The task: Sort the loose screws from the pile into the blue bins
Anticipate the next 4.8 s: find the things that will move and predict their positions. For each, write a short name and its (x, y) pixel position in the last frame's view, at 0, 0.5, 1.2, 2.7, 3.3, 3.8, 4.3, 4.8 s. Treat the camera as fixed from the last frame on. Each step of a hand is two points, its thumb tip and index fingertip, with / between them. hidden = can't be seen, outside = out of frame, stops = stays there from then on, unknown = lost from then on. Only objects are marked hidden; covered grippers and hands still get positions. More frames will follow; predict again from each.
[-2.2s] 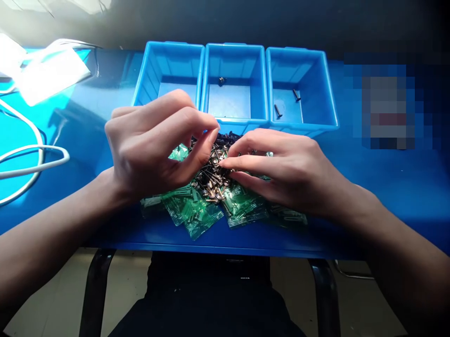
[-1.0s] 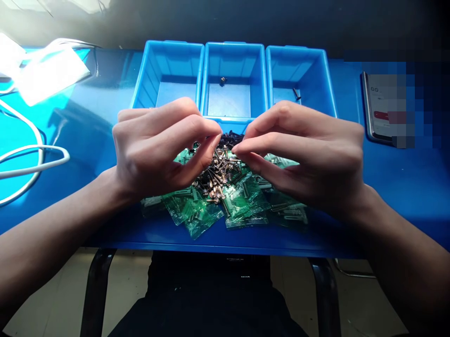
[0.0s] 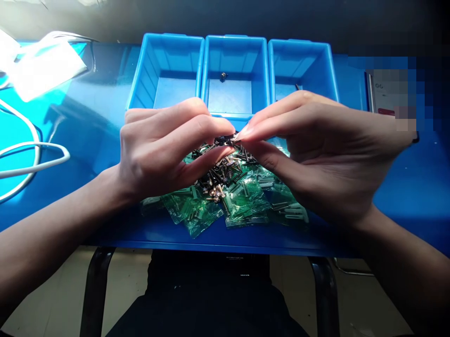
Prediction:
long black screw: (231, 139) (229, 136) (226, 138) (234, 135) (309, 55) (213, 108) (213, 108) hidden
bronze wide-head screw: hidden hidden hidden hidden hidden hidden (231, 140) (273, 85)
left hand: (227, 150)/(226, 130) (221, 142)/(229, 126) (223, 143)/(224, 136) (221, 141)/(216, 143) (207, 128)/(199, 138) (205, 132)/(201, 139) (206, 136)/(202, 141) (210, 136)/(203, 140)
right hand: (257, 142)/(246, 142) (253, 146)/(238, 140) (247, 146)/(240, 140) (256, 140)/(247, 132) (326, 64)/(315, 50) (237, 170)/(222, 161) (246, 154)/(235, 149) (279, 114)/(274, 75)

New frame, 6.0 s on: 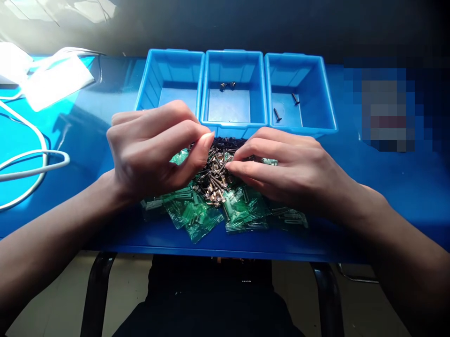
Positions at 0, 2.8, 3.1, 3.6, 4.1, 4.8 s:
left hand: (202, 138)/(204, 141) (201, 130)/(214, 120) (206, 127)/(211, 117) (205, 131)/(216, 121) (203, 129)/(216, 123) (204, 133)/(214, 128)
right hand: (242, 173)/(233, 169) (214, 95)/(235, 95) (295, 50)/(291, 38) (269, 127)/(261, 104) (260, 134)/(255, 125) (239, 170)/(232, 166)

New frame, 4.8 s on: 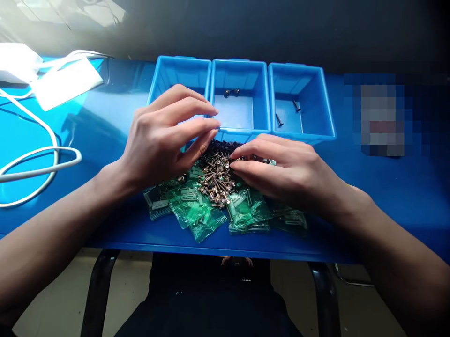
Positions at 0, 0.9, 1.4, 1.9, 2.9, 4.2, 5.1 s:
long black screw: hidden hidden (234, 154) (240, 156) (232, 155) (237, 150) (259, 119)
left hand: (212, 137)/(221, 132) (207, 124)/(208, 125) (219, 152)/(231, 137) (222, 154)/(233, 140) (226, 159)/(233, 152) (230, 160)/(231, 147) (220, 147)/(226, 139)
right hand: (243, 172)/(237, 169) (235, 161)/(227, 163) (245, 162)/(239, 158) (251, 157)/(243, 159) (250, 158)/(242, 161) (259, 155)/(253, 151) (236, 187)/(229, 138)

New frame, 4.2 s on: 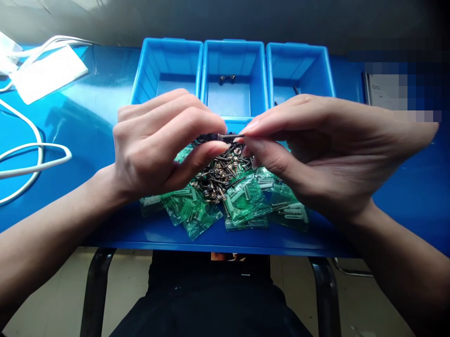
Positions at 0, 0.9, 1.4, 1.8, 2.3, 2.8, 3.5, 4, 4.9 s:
long black screw: (229, 138) (253, 98) hidden hidden hidden hidden hidden hidden hidden
long black screw: hidden hidden hidden hidden (227, 142) (229, 137) (229, 134) (229, 137) (234, 135)
left hand: (221, 149)/(223, 135) (211, 135)/(217, 127) (207, 128)/(212, 112) (201, 122)/(216, 118) (226, 151)/(231, 130) (224, 148)/(227, 134) (233, 156)/(226, 135) (229, 162)/(224, 137) (225, 162)/(225, 135)
right hand: (254, 141)/(246, 136) (230, 179)/(219, 123) (241, 162)/(221, 148) (239, 162)/(227, 160) (245, 151)/(232, 147) (244, 147)/(227, 150) (237, 155)/(232, 130) (239, 148)/(233, 140) (245, 142)/(241, 127)

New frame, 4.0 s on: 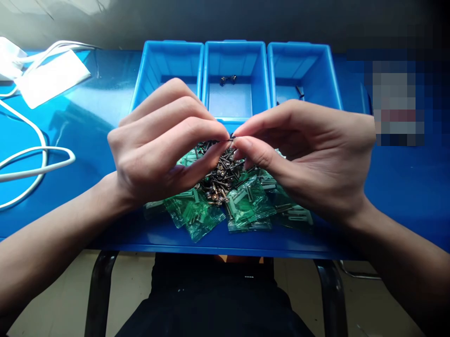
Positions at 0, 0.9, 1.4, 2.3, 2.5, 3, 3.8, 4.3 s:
long black screw: (231, 139) (237, 136) (235, 136) (236, 132) (237, 133) (255, 114) (282, 83) (282, 83)
left hand: (232, 164)/(226, 139) (227, 164)/(228, 137) (224, 153)/(228, 137) (216, 149)/(225, 132) (216, 149)/(225, 133) (209, 144)/(218, 129) (206, 133)/(213, 122) (219, 148)/(227, 127)
right hand: (242, 150)/(236, 142) (248, 144)/(244, 129) (245, 143)/(238, 139) (236, 155)/(244, 115) (234, 164)/(240, 113) unknown

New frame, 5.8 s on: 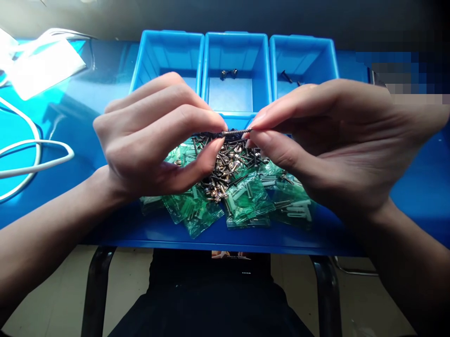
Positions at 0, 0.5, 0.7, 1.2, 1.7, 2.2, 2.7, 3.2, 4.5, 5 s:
long black screw: (236, 132) (316, 63) hidden hidden hidden hidden hidden hidden hidden hidden
long black screw: hidden hidden hidden hidden hidden (248, 132) (233, 137) (228, 137) (237, 128) (280, 94)
left hand: (216, 148)/(236, 128) (209, 132)/(222, 124) (210, 132)/(221, 120) (211, 132)/(221, 125) (209, 136)/(221, 125) (219, 143)/(231, 133) (228, 149)/(232, 132) (225, 150)/(237, 133) (211, 144)/(236, 121) (204, 140)/(235, 112)
right hand: (258, 138)/(256, 124) (314, 83)/(313, 61) (286, 110)/(282, 88) (242, 160)/(228, 155) (246, 156)/(237, 157) (258, 140)/(245, 131) (257, 134)/(252, 133) (244, 142)/(243, 133) (254, 134)/(254, 123) unknown

